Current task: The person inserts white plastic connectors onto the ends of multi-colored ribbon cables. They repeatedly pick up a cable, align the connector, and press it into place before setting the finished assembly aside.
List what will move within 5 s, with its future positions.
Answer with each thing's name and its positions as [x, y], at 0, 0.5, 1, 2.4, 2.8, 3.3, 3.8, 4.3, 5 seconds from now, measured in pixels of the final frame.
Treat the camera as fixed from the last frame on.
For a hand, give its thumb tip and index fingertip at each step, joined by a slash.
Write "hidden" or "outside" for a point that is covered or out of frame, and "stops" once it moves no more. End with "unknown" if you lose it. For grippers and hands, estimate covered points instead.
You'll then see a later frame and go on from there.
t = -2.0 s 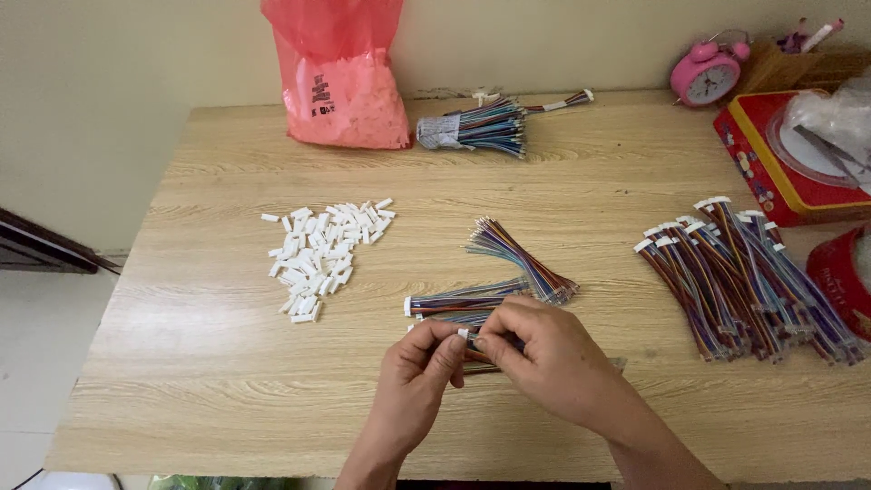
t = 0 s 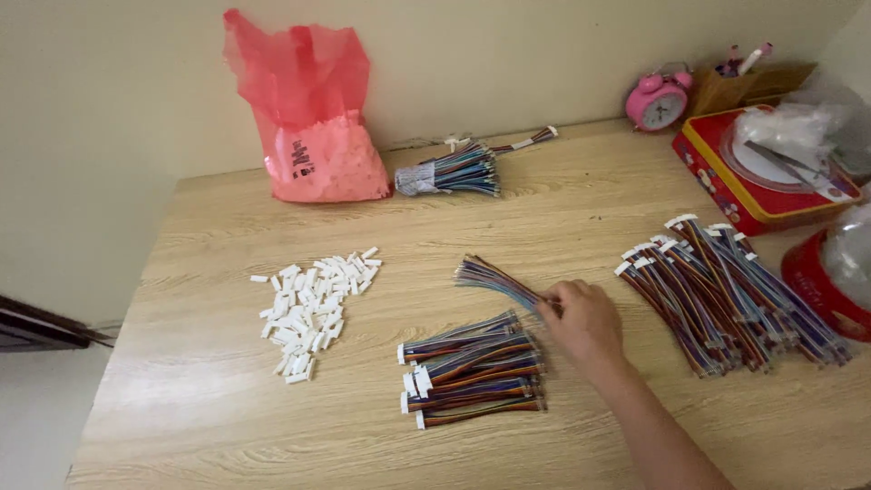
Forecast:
multi-colored ribbon cable: [510, 283] [515, 251] [442, 329] [470, 346] [464, 345] [473, 354] [490, 356] [498, 363] [485, 357]
right hand: [537, 313]/[552, 306] [560, 263]/[557, 265] [504, 345]/[507, 334] [528, 348]/[523, 359] [497, 340]/[501, 317] [457, 358]/[457, 365] [462, 362]/[473, 372] [460, 366]/[471, 371] [458, 359]/[463, 364]

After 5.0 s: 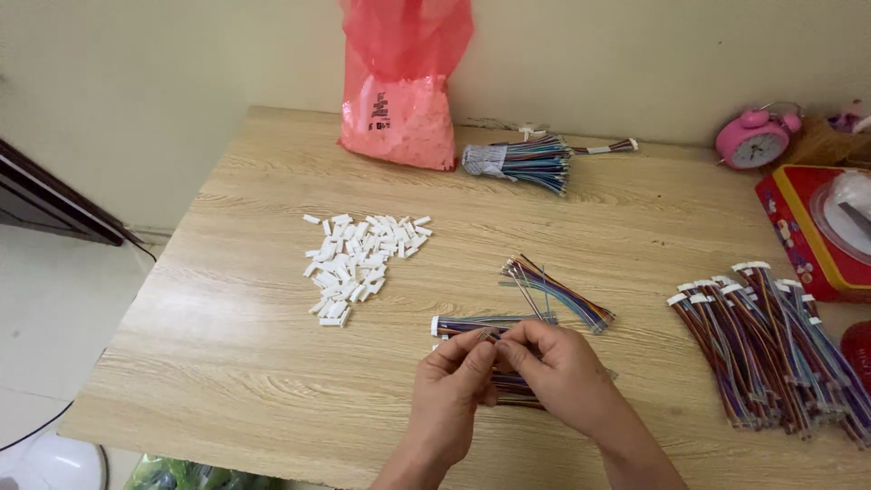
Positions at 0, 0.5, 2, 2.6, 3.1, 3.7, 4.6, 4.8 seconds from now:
multi-colored ribbon cable: [531, 351] [534, 357] [541, 357] [541, 360] [549, 363] [554, 364] [570, 359] [563, 359]
white plastic connector: hidden hidden [408, 319] [478, 352] stops
left hand: [484, 344]/[494, 338] [484, 346]/[494, 342] [407, 327]/[404, 313] [470, 350]/[481, 338] [467, 348]/[477, 332] [468, 351]/[480, 333] stops
right hand: [503, 347]/[505, 353] [502, 351]/[501, 354] [501, 351]/[504, 364] [504, 358]/[508, 373] [499, 368]/[508, 382] [497, 374]/[512, 383] [501, 369]/[520, 373] [500, 365]/[517, 371]

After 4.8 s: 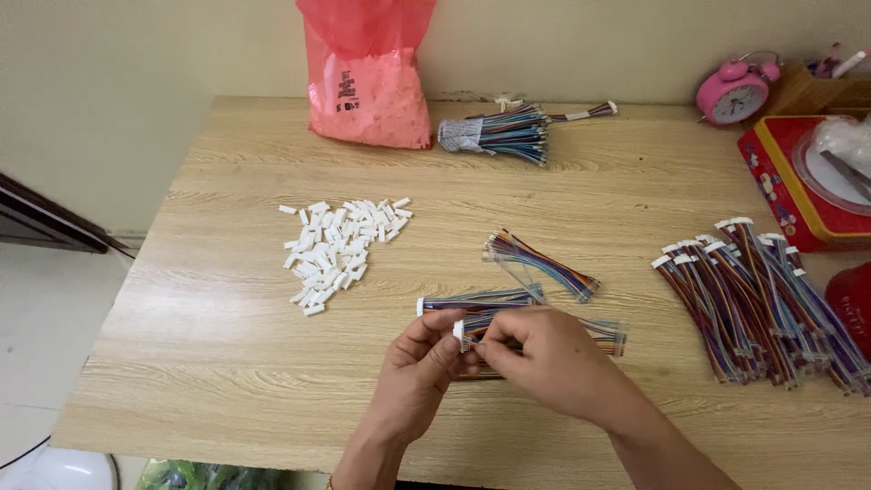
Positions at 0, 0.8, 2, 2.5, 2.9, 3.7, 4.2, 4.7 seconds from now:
multi-colored ribbon cable: [547, 335] [544, 336] [556, 332] [553, 341] [492, 319] stops
white plastic connector: [460, 333] [459, 336] [470, 340] [466, 339] [426, 317] [421, 334] hidden hidden
left hand: [453, 339]/[460, 319] [456, 344]/[461, 320] [468, 352]/[473, 328] [464, 348]/[468, 327] [420, 324]/[428, 301] [444, 327]/[438, 310] [503, 323]/[512, 317] [495, 321]/[508, 316]
right hand: [482, 347]/[501, 351] [483, 354]/[500, 360] [487, 352]/[497, 353] [480, 350]/[493, 356] [528, 308]/[525, 287] [524, 316]/[522, 322] [516, 319]/[510, 328] [510, 327]/[514, 332]

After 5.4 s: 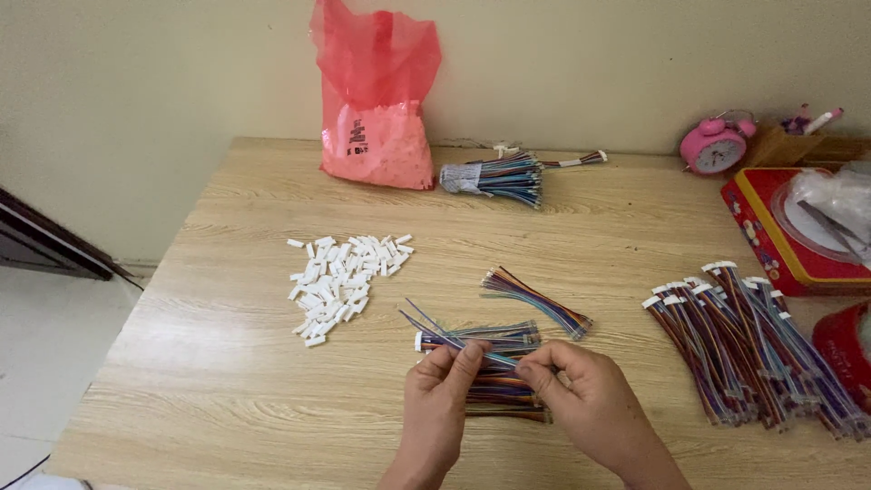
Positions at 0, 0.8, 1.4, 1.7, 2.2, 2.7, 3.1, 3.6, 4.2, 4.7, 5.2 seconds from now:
multi-colored ribbon cable: [497, 359] [487, 359] [475, 364] [477, 369] [481, 366] [474, 363] [469, 348] [540, 342] [497, 341] [483, 358] [495, 363]
white plastic connector: hidden hidden [443, 325] [407, 317] hidden hidden hidden [483, 292] [424, 300] [424, 312] [425, 325]
left hand: [473, 347]/[488, 353] [491, 354]/[499, 368] [452, 339]/[458, 352] [414, 325]/[427, 327] [442, 334]/[452, 337] [429, 322]/[441, 324] [409, 314]/[420, 315] [304, 299]/[292, 281] [491, 353]/[483, 340] [493, 351]/[503, 365] [436, 334]/[454, 343]
right hand: [524, 370]/[525, 379] [509, 374]/[524, 372] [511, 402]/[527, 399] [530, 394]/[534, 402] [509, 374]/[504, 374] [502, 372]/[498, 373] [518, 363]/[517, 364] [587, 362]/[580, 373] [522, 359]/[519, 356] [508, 371]/[501, 372] [553, 381]/[550, 385]

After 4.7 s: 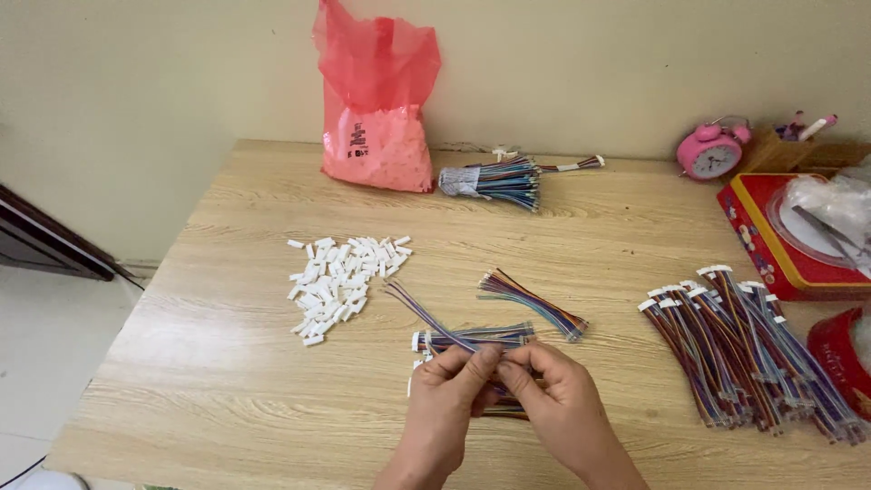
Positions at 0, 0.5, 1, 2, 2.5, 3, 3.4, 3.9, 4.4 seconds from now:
multi-colored ribbon cable: [479, 357] [491, 361] [496, 363] [496, 400] [490, 392] [484, 400] [486, 395] [474, 391] [474, 396]
white plastic connector: [421, 311] [422, 323] [434, 324] [447, 340] [469, 323] [454, 332] [449, 327] [425, 327] [426, 333]
left hand: [489, 349]/[499, 364] [432, 333]/[450, 341] [471, 342]/[482, 349] [485, 361]/[482, 377] [484, 372]/[482, 375] [484, 379]/[473, 389] [481, 370]/[474, 383] [479, 368]/[465, 378] [479, 373]/[465, 385]
right hand: [504, 369]/[497, 370] [549, 380]/[546, 384] [520, 363]/[516, 340] [493, 360]/[498, 344] [486, 374]/[479, 359] [484, 374]/[481, 359] [483, 355]/[482, 353] [479, 343]/[483, 348] [474, 349]/[471, 354]

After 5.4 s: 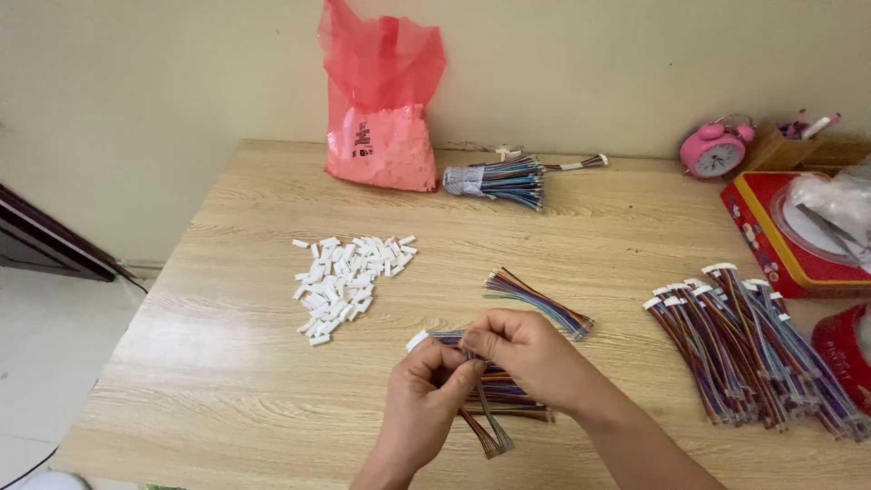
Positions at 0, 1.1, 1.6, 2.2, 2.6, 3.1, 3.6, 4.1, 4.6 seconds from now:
multi-colored ribbon cable: [476, 395] [476, 371] [482, 367] [489, 377] [521, 378] [546, 380] [548, 378] [531, 388] [543, 372]
white plastic connector: [416, 340] hidden hidden hidden [458, 388] [476, 388] [476, 393] [466, 403] [475, 378]
left hand: [477, 366]/[469, 380] [459, 347]/[467, 346] [467, 352]/[476, 355] [465, 353]/[468, 357] [464, 370]/[475, 356] [463, 382]/[465, 373] [466, 379]/[461, 376] [469, 367]/[459, 372] [466, 350]/[456, 350]
right hand: [470, 336]/[465, 350] [470, 364]/[462, 363] [483, 370]/[484, 384] [491, 374]/[499, 392] [491, 380]/[495, 385] [490, 386]/[497, 383] [495, 380]/[502, 381] [496, 371]/[505, 384] [486, 355]/[490, 357]

